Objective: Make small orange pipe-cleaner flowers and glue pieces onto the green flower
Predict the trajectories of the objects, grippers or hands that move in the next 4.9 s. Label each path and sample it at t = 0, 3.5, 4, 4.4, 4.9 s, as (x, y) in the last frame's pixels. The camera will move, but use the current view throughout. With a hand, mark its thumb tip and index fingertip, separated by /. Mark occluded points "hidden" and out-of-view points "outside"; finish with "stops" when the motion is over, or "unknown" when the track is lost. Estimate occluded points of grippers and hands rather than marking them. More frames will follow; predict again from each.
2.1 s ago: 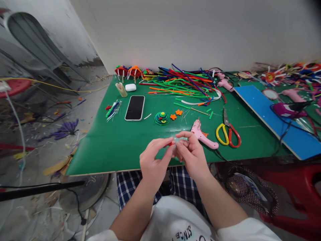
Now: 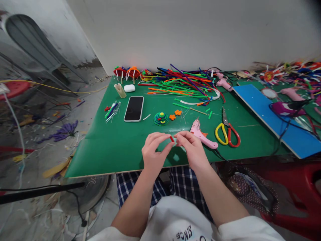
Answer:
small red pipe-cleaner piece: (172, 139) (173, 153) (173, 152) (168, 153) (167, 143)
pink hot glue gun: (200, 135) hidden (235, 158) (242, 146) (200, 134)
left hand: (171, 143)/(170, 137) (175, 158)/(173, 148) (174, 158)/(173, 148) (169, 158)/(168, 149) (168, 147)/(167, 141)

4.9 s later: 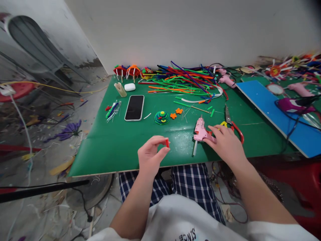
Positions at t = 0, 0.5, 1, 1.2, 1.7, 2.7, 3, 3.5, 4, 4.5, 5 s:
small red pipe-cleaner piece: (167, 143) (171, 141) (167, 144) (167, 144) (168, 144) (167, 144) (169, 149) (171, 149) (172, 148) (171, 115) (167, 119)
left hand: (168, 147)/(166, 140) (170, 145)/(168, 138) (166, 146)/(164, 143) (166, 146)/(164, 143) (166, 145)/(164, 143) (163, 145)/(164, 145) (165, 149)/(166, 150) (167, 149)/(169, 150) (169, 150)/(170, 150) (161, 121)/(160, 105) (166, 125)/(164, 108)
right hand: (205, 138)/(208, 128) (175, 147)/(174, 145) (168, 148)/(168, 145) (168, 148)/(168, 146) (169, 147)/(168, 146) (173, 150)/(173, 144) (174, 153)/(174, 151) (176, 152)/(175, 149) (178, 152)/(175, 151) (173, 115)/(175, 116) (167, 118)/(170, 120)

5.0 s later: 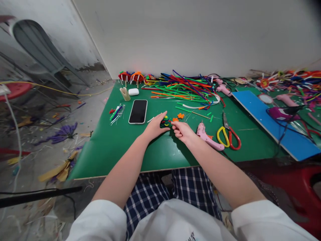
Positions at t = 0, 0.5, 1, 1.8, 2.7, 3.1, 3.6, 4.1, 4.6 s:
left hand: (170, 129)/(168, 112) (169, 127)/(168, 114) (169, 125)/(168, 115) (163, 118)/(163, 111) (164, 120)/(165, 117) (162, 117)/(164, 114) (168, 121)/(168, 115) (161, 117)/(162, 113) (167, 127)/(167, 127)
right hand: (171, 122)/(174, 124) (170, 123)/(173, 124) (170, 122)/(172, 124) (174, 121)/(174, 122) (170, 121)/(170, 122) (175, 121)/(173, 120) (173, 125)/(169, 122) (183, 124)/(178, 119) (215, 138)/(214, 133)

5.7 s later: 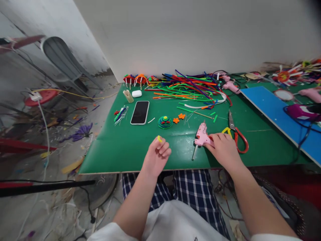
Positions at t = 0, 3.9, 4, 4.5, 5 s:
pink hot glue gun: (203, 137) (232, 144) (219, 137) (198, 138) (198, 138)
small yellow pipe-cleaner piece: (160, 139) (167, 157) (167, 144) hidden hidden
left hand: (161, 140)/(159, 144) (167, 156)/(166, 161) (166, 146)/(165, 147) (164, 130)/(165, 130) (165, 128)/(164, 130)
right hand: (206, 143)/(210, 137) (228, 155)/(220, 149) (214, 149)/(217, 141) (199, 146)/(202, 140) (199, 145)/(202, 140)

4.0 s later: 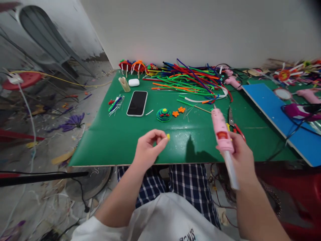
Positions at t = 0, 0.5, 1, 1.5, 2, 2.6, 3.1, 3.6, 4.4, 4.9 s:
pink hot glue gun: (222, 132) (198, 132) (198, 133) (198, 133) (201, 131) stops
left hand: (166, 139)/(165, 140) (164, 122)/(163, 123) (164, 121)/(163, 122) (164, 120)/(163, 120) (156, 114)/(155, 106) (166, 122)/(167, 103) (165, 121)/(167, 104) (166, 122)/(167, 106) (162, 120)/(167, 106) (164, 119)/(166, 105)
right hand: (217, 144)/(219, 136) (198, 140)/(202, 134) (199, 140)/(202, 134) (199, 140)/(202, 134) (204, 138)/(210, 132) (165, 121)/(166, 124) (167, 118)/(167, 121) (169, 118)/(167, 121) (170, 117)/(169, 120) (169, 122)/(167, 117)

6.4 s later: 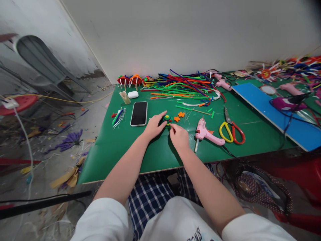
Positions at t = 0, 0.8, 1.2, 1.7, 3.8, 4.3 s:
left hand: (166, 122)/(167, 112) (156, 124)/(158, 111) (172, 126)/(166, 111) (173, 124)/(168, 109) (169, 115)/(166, 113) (169, 116)/(167, 115)
right hand: (173, 128)/(169, 124) (185, 145)/(178, 140) (178, 200)/(171, 198) (175, 199)/(169, 198) unknown

